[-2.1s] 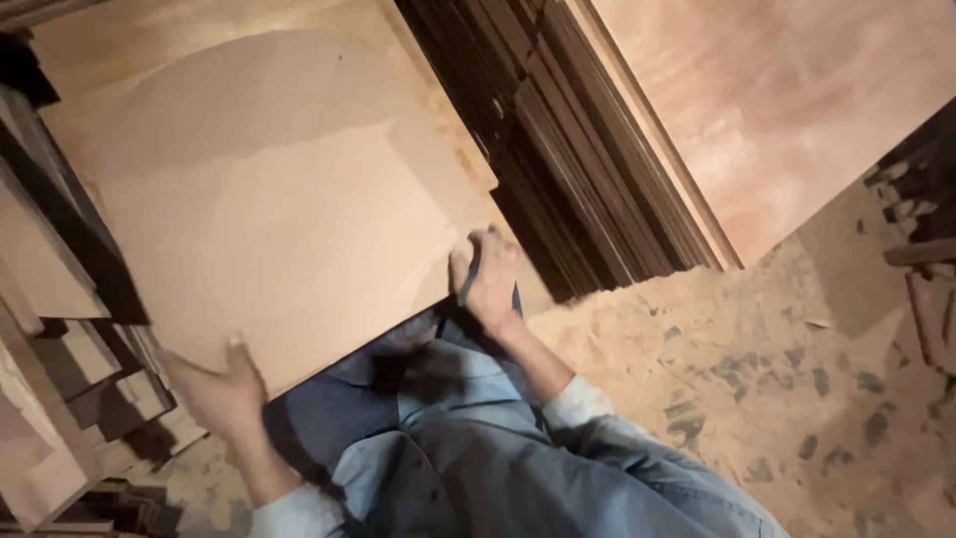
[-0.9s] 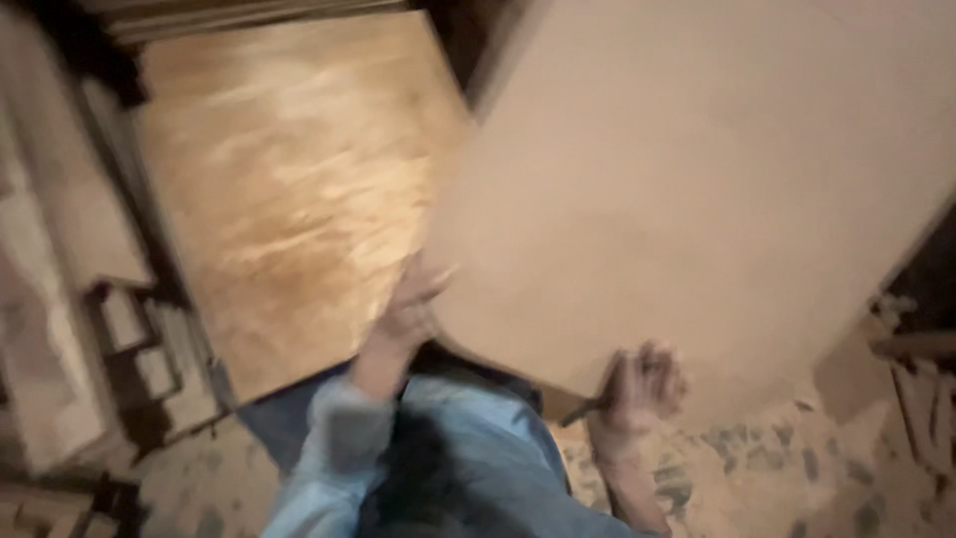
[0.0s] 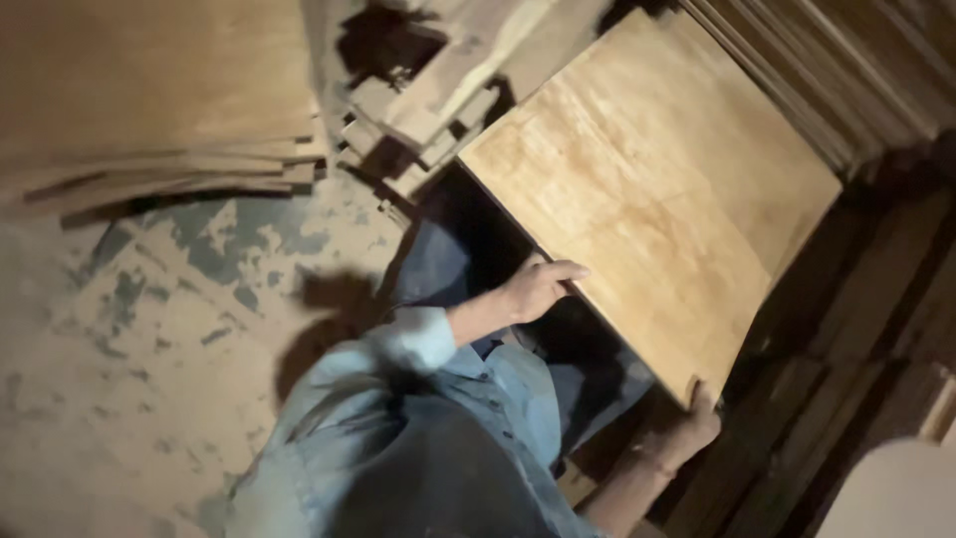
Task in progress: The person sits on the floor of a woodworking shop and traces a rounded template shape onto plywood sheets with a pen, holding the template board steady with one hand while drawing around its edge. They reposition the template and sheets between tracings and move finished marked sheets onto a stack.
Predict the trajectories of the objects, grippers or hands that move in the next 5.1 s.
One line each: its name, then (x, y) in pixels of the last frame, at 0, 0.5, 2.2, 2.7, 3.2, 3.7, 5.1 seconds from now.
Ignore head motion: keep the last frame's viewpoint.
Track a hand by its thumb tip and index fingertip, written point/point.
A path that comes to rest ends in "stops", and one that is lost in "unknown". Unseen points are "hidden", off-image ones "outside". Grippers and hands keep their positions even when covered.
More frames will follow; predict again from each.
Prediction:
rounded template board: (896, 496) hidden (784, 511) (632, 290) (683, 198) (694, 206) (647, 233)
dark pen: hidden hidden hidden (539, 348) (589, 329) (691, 347) (639, 401)
square plywood sheet: (620, 209) (429, 53) (283, 125) stops
square plywood sheet: (762, 149) (762, 149) (680, 192) (725, 141) (831, 197) (832, 179) (758, 313)
left hand: (574, 271)/(585, 273) (322, 245)/(328, 205) (570, 231)/(570, 198) (462, 215)/(471, 203) (524, 233)/(508, 174) (548, 226)/(550, 173) (499, 291)/(527, 245)
right hand: (710, 381)/(714, 369) (590, 333)/(587, 302) (587, 524)/(612, 511) (532, 372)/(535, 337) (582, 283)/(613, 266) (698, 317)/(746, 334) (606, 386)/(694, 383)

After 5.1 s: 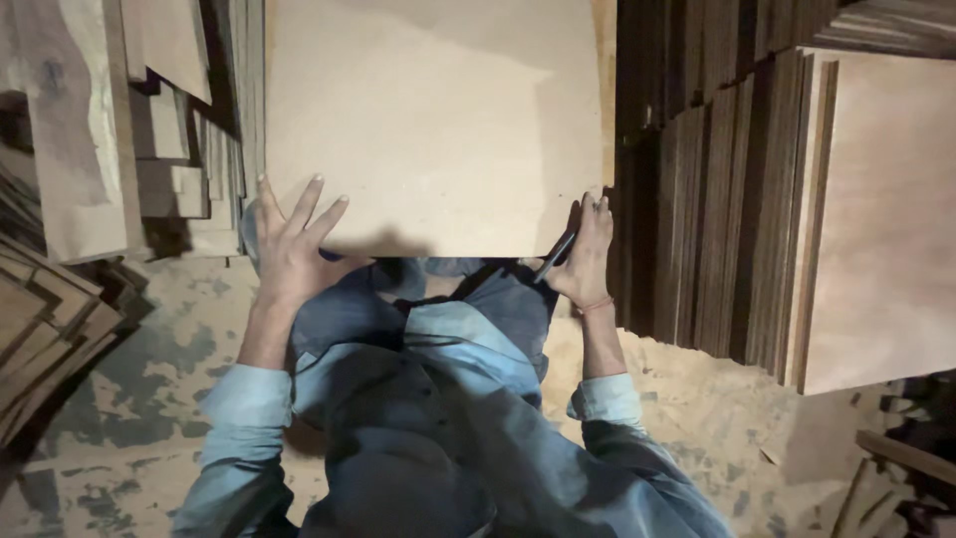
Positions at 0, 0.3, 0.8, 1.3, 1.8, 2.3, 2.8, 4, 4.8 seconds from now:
rounded template board: (433, 105) (432, 120) (428, 156) (434, 122) (458, 99) (441, 122) (424, 181) (397, 106) (425, 89)
dark pen: (557, 251) (563, 242) (556, 254) (554, 259) (552, 260) (549, 267) (554, 261) (501, 257) (362, 257)
square plywood sheet: (605, 90) (608, 89) (614, 155) stops
left hand: (360, 262)/(344, 202) (362, 248)/(341, 192) (359, 253)/(338, 207) (352, 255)/(324, 210) (351, 261)/(315, 213) (349, 261)/(325, 210) (357, 259)/(330, 205) (484, 256)/(453, 201) (481, 234)/(464, 191)
right hand: (522, 260)/(593, 198) (523, 251)/(593, 190) (522, 255)/(578, 205) (524, 265)/(575, 213) (519, 271)/(567, 215) (519, 269)/(572, 214) (520, 259)/(565, 219) (459, 213)/(465, 180) (331, 241)/(328, 232)

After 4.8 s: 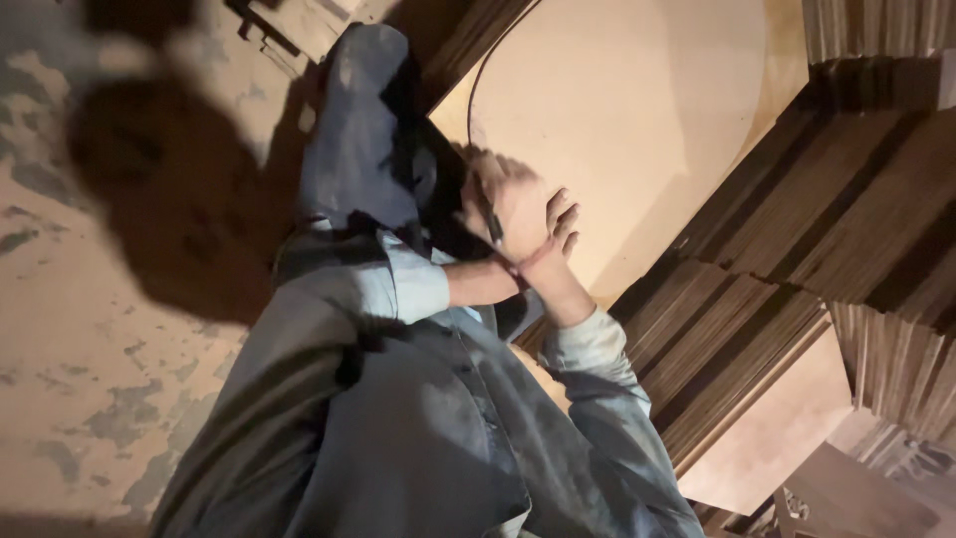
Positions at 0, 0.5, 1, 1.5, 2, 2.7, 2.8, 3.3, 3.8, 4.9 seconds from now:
rounded template board: (620, 120) (610, 98) (610, 94) (601, 115) (590, 100) (610, 120) (618, 124) (610, 123) (610, 142) (669, 195)
dark pen: (488, 214) (492, 118) outside outside (847, 44) (739, 225) (713, 250) (604, 330) (541, 316) (545, 324)
left hand: (555, 256)/(568, 214) (530, 272)/(544, 241) (536, 245)/(556, 210) (523, 239)/(542, 214) (511, 239)/(535, 212) (512, 259)/(535, 223) (520, 259)/(540, 225) (508, 257)/(531, 223) (506, 262)/(533, 222) (505, 170)/(517, 97)
right hand: (471, 176)/(476, 168) (469, 108)/(471, 104) outside outside (800, 19)/(800, 21) (731, 204)/(722, 205) (699, 229)/(693, 230) (605, 311)/(600, 310) (548, 294)/(542, 296) (534, 306)/(579, 299)

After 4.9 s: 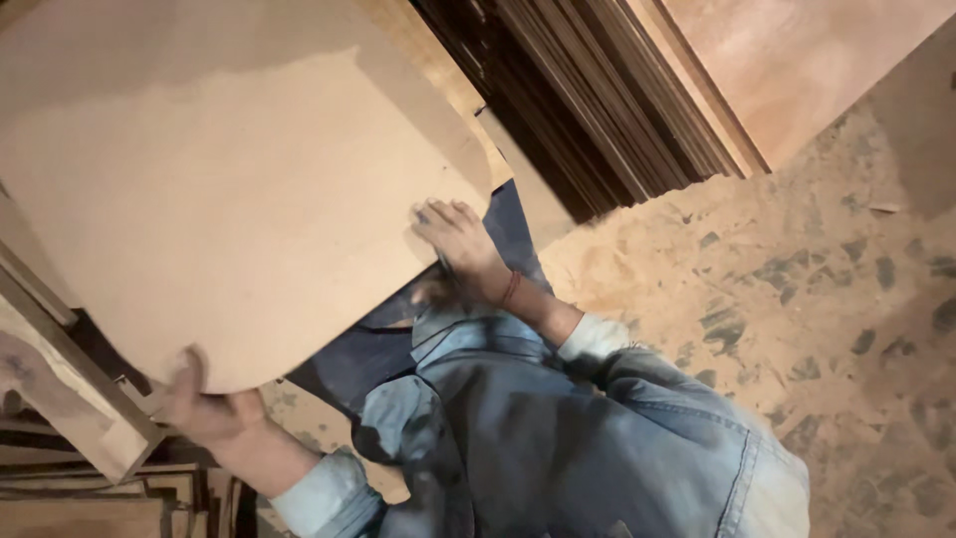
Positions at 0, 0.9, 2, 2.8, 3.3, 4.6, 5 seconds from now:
rounded template board: (239, 172) (750, 57) (630, 45) (630, 45) (630, 45) (439, 199) (277, 246)
dark pen: (444, 262) (676, 308) (483, 197) (373, 274) (377, 267) (538, 410) (405, 326)
square plywood sheet: (441, 67) (441, 67) (201, 218) outside (126, 523) stops
square plywood sheet: hidden hidden (139, 176) (139, 176) (139, 176) (152, 228) (86, 121)
left hand: (187, 366)/(158, 324) (478, 209)/(498, 179) (298, 327)/(293, 319) outside (175, 536)/(190, 529) (257, 331)/(257, 323) (242, 413)/(227, 382)
right hand: (421, 270)/(418, 222) (665, 271)/(699, 233) (426, 217)/(416, 202) (330, 287)/(319, 270) (337, 244)/(315, 223) (526, 356)/(507, 345) (411, 332)/(383, 323)

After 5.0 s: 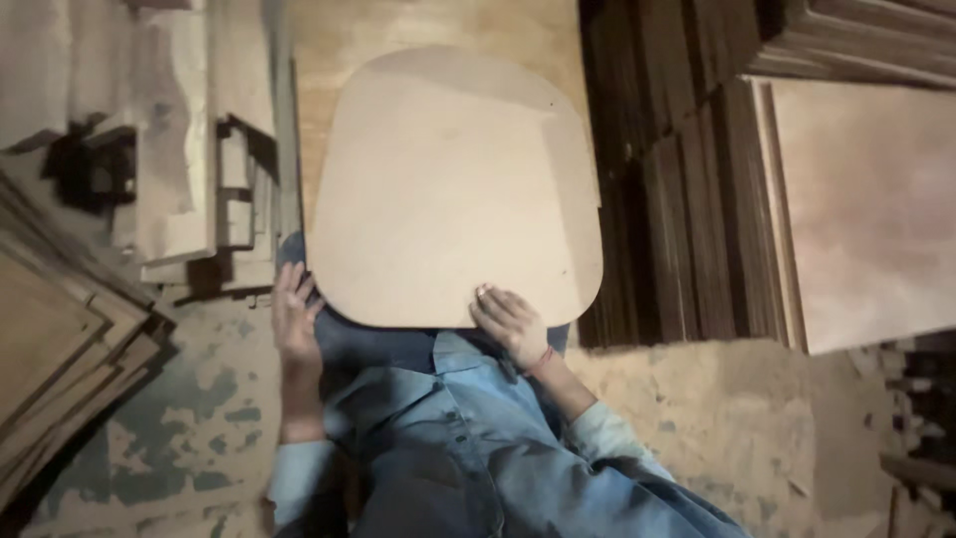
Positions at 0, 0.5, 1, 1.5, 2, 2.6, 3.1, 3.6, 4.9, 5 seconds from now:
rounded template board: (456, 190) (434, 126) (446, 132) (452, 137) (454, 154) (478, 130) (477, 121) (465, 127) (458, 149) (459, 156)
dark pen: (490, 317) (502, 268) (579, 251) (578, 246) (576, 244) (591, 230) (592, 229) (579, 235) (575, 239) (573, 245)
square plywood sheet: (433, 27) (433, 27) (593, 106) (603, 153) (598, 177) stops
left hand: (298, 295)/(292, 265) (398, 272)/(326, 227) (395, 275)/(331, 223) (393, 274)/(337, 210) (390, 274)/(344, 216) (378, 280)/(333, 220) (386, 279)/(332, 218) (376, 277)/(332, 233) (395, 278)/(377, 228) (396, 276)/(379, 228)
right hand: (489, 325)/(476, 302) (481, 260)/(472, 241) (541, 257)/(575, 210) (546, 256)/(578, 205) (545, 259)/(570, 215) (559, 245)/(585, 208) (565, 244)/(585, 209) (547, 253)/(574, 215) (549, 256)/(568, 226) (547, 258)/(567, 225)

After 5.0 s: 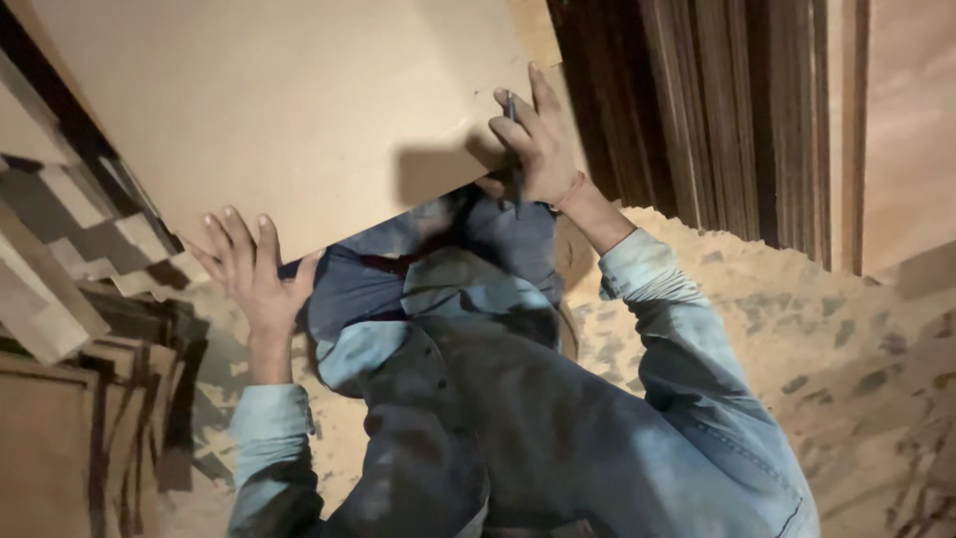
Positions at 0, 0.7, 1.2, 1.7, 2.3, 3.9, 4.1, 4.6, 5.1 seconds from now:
rounded template board: (299, 90) (314, 138) (323, 152) (330, 161) (324, 131) (242, 31) (257, 18) (222, 43) (243, 42)
dark pen: (514, 149) (516, 160) (523, 163) (522, 163) (517, 182) (193, 256) (124, 204) outside outside
left hand: (317, 251)/(263, 214) (322, 249)/(270, 216) (324, 248)/(271, 216) (320, 248)/(269, 215) (409, 229)/(365, 187) (395, 166)/(378, 121) (429, 183)/(405, 141) (384, 185)/(358, 156) (402, 184)/(371, 150)
right hand: (483, 177)/(497, 123) (474, 181)/(498, 127) (481, 179)/(499, 129) (477, 175)/(500, 125) (478, 182)/(492, 129) (192, 272)/(182, 268) (123, 224)/(122, 221) outside outside

